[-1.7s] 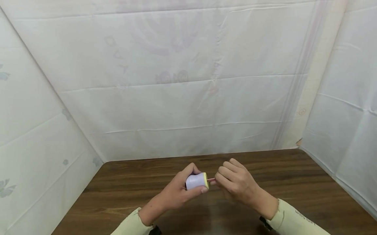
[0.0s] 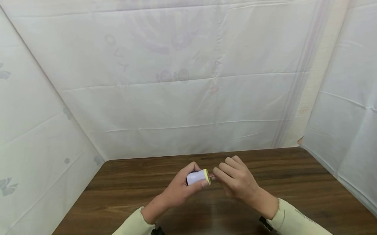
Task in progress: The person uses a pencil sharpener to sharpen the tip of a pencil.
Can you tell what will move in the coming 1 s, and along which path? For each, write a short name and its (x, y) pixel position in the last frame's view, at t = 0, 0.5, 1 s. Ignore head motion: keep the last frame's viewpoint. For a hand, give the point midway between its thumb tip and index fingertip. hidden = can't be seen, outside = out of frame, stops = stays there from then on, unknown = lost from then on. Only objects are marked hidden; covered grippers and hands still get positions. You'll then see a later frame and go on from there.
lavender pencil sharpener with yellow top: (198, 178) (199, 184) (202, 189)
red striped pencil: (213, 176) (213, 181) (218, 187)
left hand: (199, 181) (201, 187) (203, 192)
right hand: (208, 176) (210, 188) (210, 195)

